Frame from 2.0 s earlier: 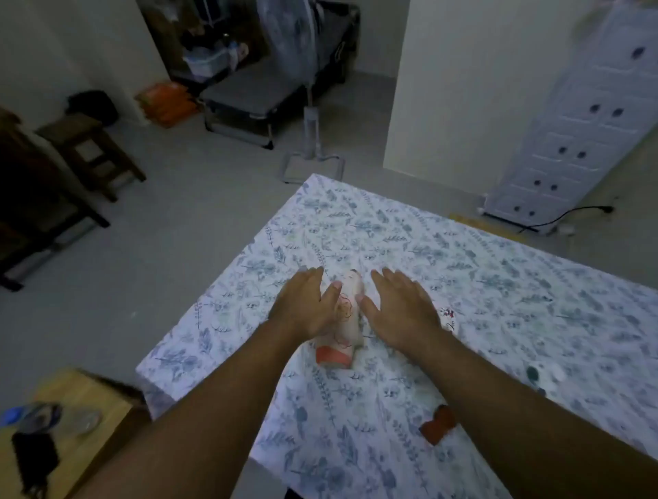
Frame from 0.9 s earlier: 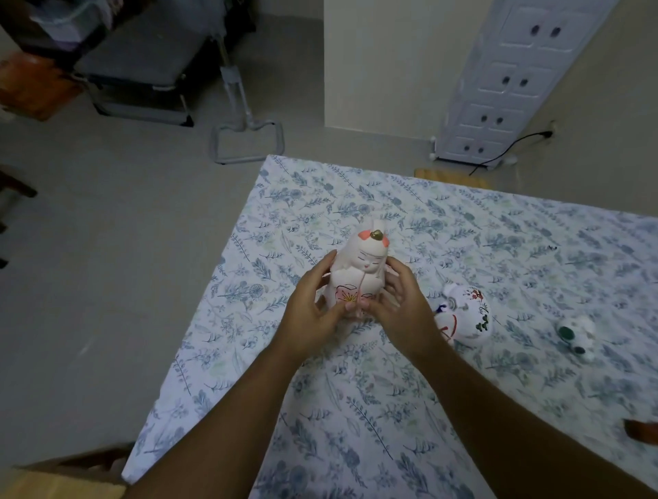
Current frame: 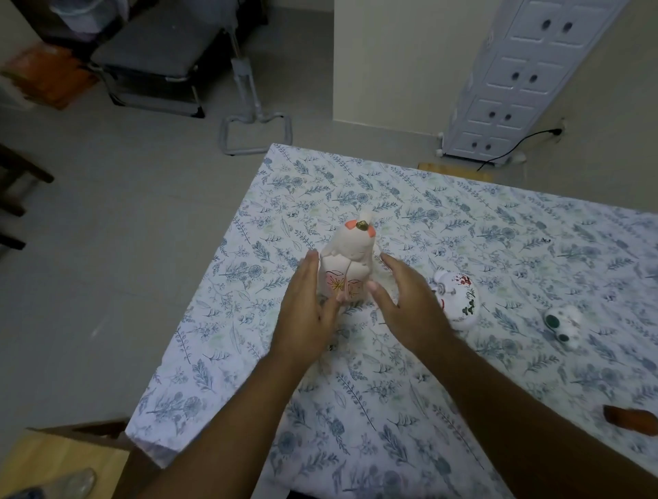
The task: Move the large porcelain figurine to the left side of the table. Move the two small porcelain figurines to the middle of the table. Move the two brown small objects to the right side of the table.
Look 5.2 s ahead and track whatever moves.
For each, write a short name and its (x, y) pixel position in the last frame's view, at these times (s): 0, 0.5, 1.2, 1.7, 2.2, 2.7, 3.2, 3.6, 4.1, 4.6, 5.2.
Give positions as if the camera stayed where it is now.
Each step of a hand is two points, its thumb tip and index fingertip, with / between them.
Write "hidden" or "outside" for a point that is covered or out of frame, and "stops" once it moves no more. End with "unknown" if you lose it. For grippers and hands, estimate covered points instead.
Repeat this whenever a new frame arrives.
white painted porcelain cat figurine: (456, 298) (456, 298) (485, 300) (475, 300) (478, 302) (467, 296) stops
tiny white porcelain figurine: (563, 326) (556, 321) (545, 312) (525, 312) (529, 316) stops
small brown wooden figure: (481, 394) (481, 394) (481, 394) (481, 394) (481, 394) (485, 383) (539, 382) (609, 335) (591, 337) (589, 337) (598, 337)
small brown wooden figure: (631, 419) (631, 419) hidden hidden hidden hidden (624, 416) (636, 352) (620, 347) (624, 348) (631, 348)
left hand: (342, 290)/(312, 253) (481, 307)/(461, 294) (487, 313)/(482, 286) (462, 296)/(471, 281) (463, 306)/(477, 276) (499, 388)/(483, 371) (548, 391)/(544, 376) (622, 351)/(622, 339) (603, 353)/(600, 338) (608, 353)/(596, 338) (586, 352)/(562, 313)
right hand: (372, 283)/(382, 255) (543, 316)/(546, 298) (540, 327)/(549, 297) (523, 327)/(524, 308) (527, 333)/(527, 306) (603, 397)/(622, 377) (611, 424)/(638, 412) (643, 363)/(647, 341) (619, 360)/(630, 332) (619, 361)/(626, 338) (614, 353)/(618, 318)

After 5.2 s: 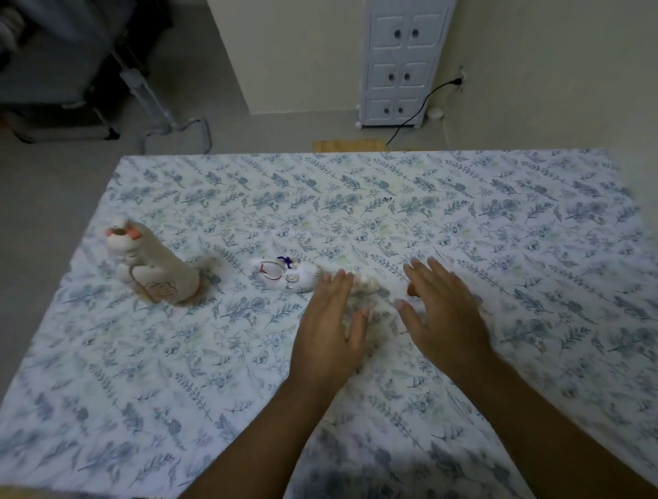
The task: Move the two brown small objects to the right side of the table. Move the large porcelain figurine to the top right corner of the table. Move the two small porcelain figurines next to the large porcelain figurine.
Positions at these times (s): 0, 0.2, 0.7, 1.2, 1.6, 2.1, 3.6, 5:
large porcelain doll figurine: (154, 266) (154, 266) (168, 263) (149, 243) (394, 204) (656, 198) stops
white painted porcelain cat figurine: (288, 274) (288, 274) (288, 274) (288, 274) (288, 274) hidden hidden (650, 264)
tiny white porcelain figurine: (363, 283) (363, 283) (363, 283) (363, 283) (363, 283) (363, 283) (363, 283) (635, 306)
left hand: (362, 308)/(347, 274) (267, 315)/(248, 276) (128, 278)/(111, 246) (80, 254)/(94, 214) (354, 196)/(364, 160) (643, 167)/outside (326, 271)/(309, 229) (650, 274)/(642, 249)
right hand: (399, 302)/(407, 266) (293, 306)/(301, 266) (142, 298)/(159, 250) (123, 274)/(143, 215) (373, 250)/(436, 190) (624, 216)/outside (356, 280)/(371, 247) (632, 307)/(646, 289)

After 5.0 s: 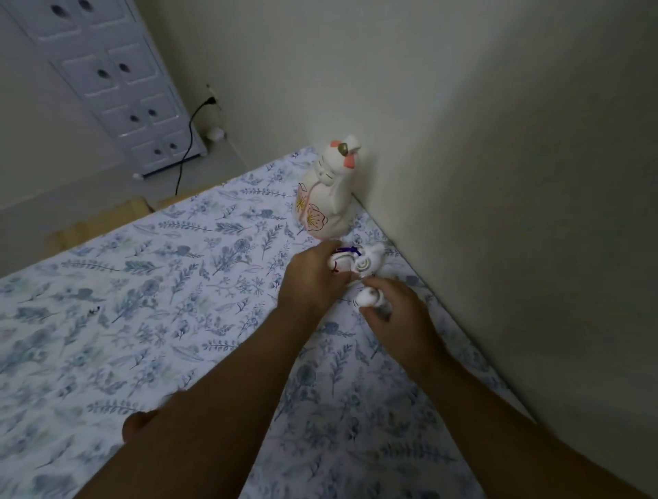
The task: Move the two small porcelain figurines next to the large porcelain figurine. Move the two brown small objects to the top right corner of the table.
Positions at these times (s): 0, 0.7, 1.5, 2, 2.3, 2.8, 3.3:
white painted porcelain cat figurine: (356, 259) (344, 267) stops
tiny white porcelain figurine: (370, 298) (358, 323) (363, 317) stops
small brown wooden figure: (138, 424) (138, 424) (142, 429) (316, 385) (400, 354) (400, 353) (396, 366)
small brown wooden figure: (177, 407) (177, 407) (184, 406) (374, 384) (438, 371) (429, 390) (424, 397)
left hand: (356, 272)/(343, 249) (343, 290)/(332, 261) (151, 443)/(151, 405) (319, 402)/(325, 374) (401, 368)/(406, 344) (406, 372)/(407, 346) (400, 380)/(395, 337)
right hand: (361, 308)/(365, 283) (337, 335)/(354, 310) (180, 427)/(168, 390) (355, 392)/(368, 368) (420, 377)/(434, 356) (407, 395)/(422, 383) (398, 404)/(422, 375)

